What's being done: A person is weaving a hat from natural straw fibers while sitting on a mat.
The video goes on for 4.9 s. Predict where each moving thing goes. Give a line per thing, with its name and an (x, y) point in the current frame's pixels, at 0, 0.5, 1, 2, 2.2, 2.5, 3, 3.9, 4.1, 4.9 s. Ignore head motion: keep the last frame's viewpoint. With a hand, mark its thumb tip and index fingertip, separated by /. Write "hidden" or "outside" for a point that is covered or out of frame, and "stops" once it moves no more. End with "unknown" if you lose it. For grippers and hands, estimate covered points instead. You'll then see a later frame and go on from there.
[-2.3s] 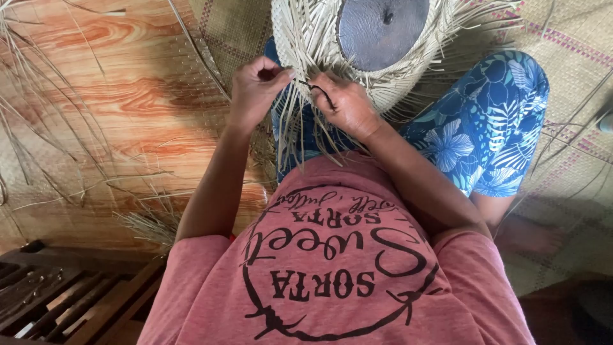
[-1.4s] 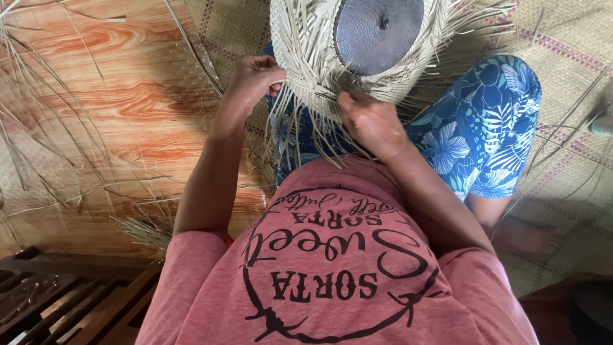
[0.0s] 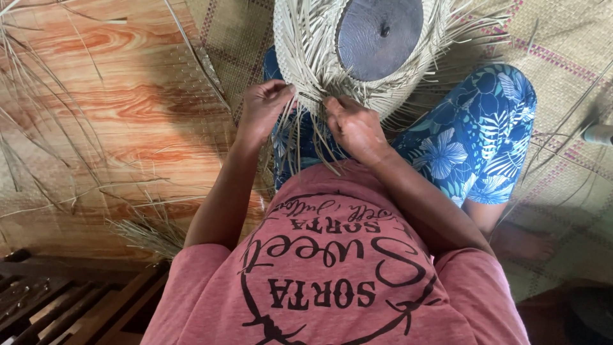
woven straw hat on dark round form: (360, 46) (360, 49) (362, 54) (369, 37) (369, 31) (366, 25) (360, 42) (362, 65) stops
right hand: (332, 113)/(330, 106) (327, 112)/(328, 108) (325, 109)/(326, 105) (323, 102)/(319, 93) (319, 99)/(319, 92) (322, 100)/(320, 90) (316, 105)/(317, 99) (326, 98)/(317, 92) (326, 100)/(316, 93) (325, 107)/(321, 95)

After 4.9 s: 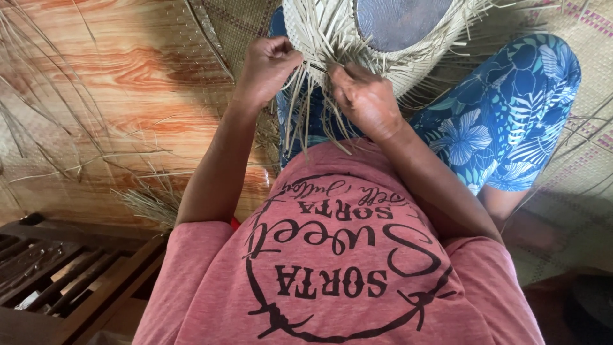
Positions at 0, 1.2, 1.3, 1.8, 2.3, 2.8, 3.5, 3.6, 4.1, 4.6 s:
black-handled metal weaving tool: (324, 70) (351, 85) (336, 83) (334, 75) stops
left hand: (299, 59)/(295, 63) (298, 54)/(303, 67) (304, 67)/(306, 68) (309, 64)/(306, 71) (300, 72)/(304, 59) (305, 72)/(307, 74) (300, 69)/(307, 69) (307, 76)/(315, 78) (298, 75)/(297, 70) (295, 75)/(295, 67)
right hand: (336, 82)/(332, 66) (359, 94)/(346, 86) (356, 92)/(342, 76) (351, 86)/(346, 75) (345, 82)/(342, 82) (344, 76)/(337, 72) (332, 80)/(338, 71) stops

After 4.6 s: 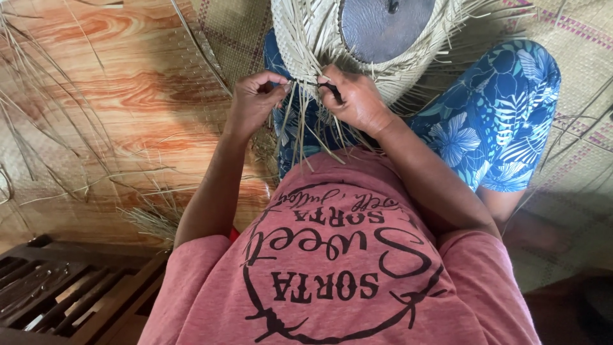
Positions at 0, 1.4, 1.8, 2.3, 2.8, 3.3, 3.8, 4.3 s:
black-handled metal weaving tool: (325, 85) (370, 97) (393, 103) (326, 90) (329, 89) (325, 90) (331, 89) (332, 88)
left hand: (286, 88)/(286, 81) (291, 75)/(288, 77) (293, 75)/(292, 78) (293, 79)/(295, 84) (296, 79)/(298, 87) (295, 87)/(293, 81) (299, 97)/(304, 106) (300, 95)/(303, 91)
right hand: (323, 90)/(326, 81) (384, 104)/(376, 100) (399, 111)/(390, 104) (339, 96)/(337, 88) (341, 99)/(340, 92) (338, 98)/(332, 91) (330, 91)/(329, 87) (328, 89)/(328, 86)

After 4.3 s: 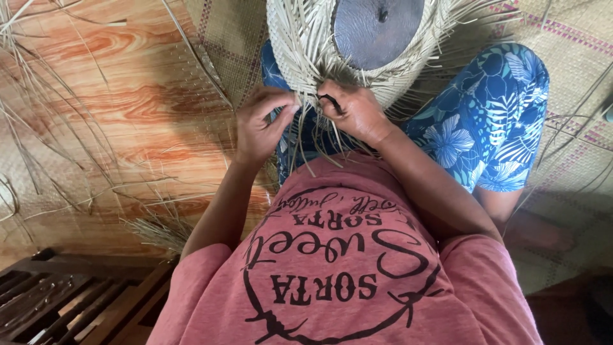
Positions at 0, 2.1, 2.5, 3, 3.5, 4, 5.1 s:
woven straw hat on dark round form: (358, 42) (378, 5) outside outside outside outside (370, 8)
black-handled metal weaving tool: (326, 97) (381, 101) (428, 103) (416, 7) outside outside (354, 71)
left hand: (294, 104)/(297, 101) (308, 85)/(304, 90) (308, 84)/(304, 92) (339, 104)/(333, 110) (334, 96)/(335, 94) (306, 108)/(307, 115) (284, 109)/(280, 114)
right hand: (322, 98)/(321, 95) (385, 109)/(387, 110) (425, 99)/(422, 90) (401, 18)/(419, 3) (424, 4)/(428, 5) outside/(423, 1) (357, 81)/(358, 70)

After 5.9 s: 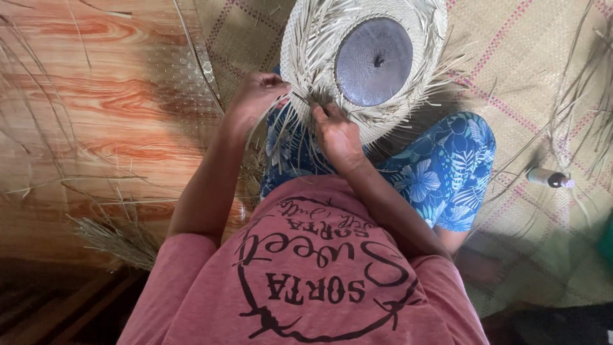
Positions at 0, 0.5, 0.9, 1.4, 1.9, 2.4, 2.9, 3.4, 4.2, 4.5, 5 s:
left hand: (289, 88)/(285, 91) (283, 90)/(282, 85) (279, 91)/(286, 87) (278, 97)/(283, 105) (276, 90)/(283, 86) (278, 91)/(280, 89) (269, 102)/(270, 98) (276, 93)/(275, 86) (281, 89)/(278, 83) (281, 87)/(279, 78) (279, 84)/(275, 84)
right hand: (318, 117)/(314, 107) (313, 115)/(310, 105) (312, 115)/(311, 107) (302, 107)/(306, 99) (301, 110)/(304, 102) (302, 112)/(305, 104) (301, 111)/(305, 101) (302, 111)/(305, 102) (303, 107)/(304, 97) (304, 106)/(306, 98) (316, 120)/(314, 116)

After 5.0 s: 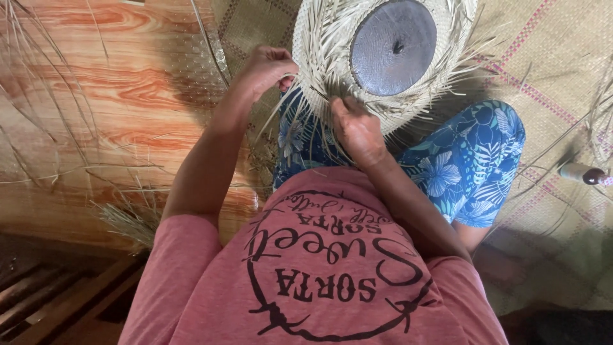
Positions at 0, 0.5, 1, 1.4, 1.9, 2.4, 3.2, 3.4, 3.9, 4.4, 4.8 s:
black-handled metal weaving tool: (331, 101) (373, 124) (335, 105) (325, 98) (322, 98) (327, 100) (323, 95) (324, 95) stops
left hand: (296, 72)/(291, 72) (295, 73)/(291, 73) (301, 79)/(298, 79) (303, 82)/(300, 85) (297, 85)/(295, 83) (293, 89)/(300, 84) (278, 80)/(287, 72) (296, 84)/(297, 83) (289, 93)/(290, 90) (293, 86)/(293, 79) (293, 87)/(294, 81)
right hand: (333, 110)/(332, 106) (377, 131)/(371, 117) (338, 112)/(336, 105) (331, 107)/(332, 104) (326, 107)/(325, 101) (325, 104)/(323, 98) (325, 99)/(325, 92) stops

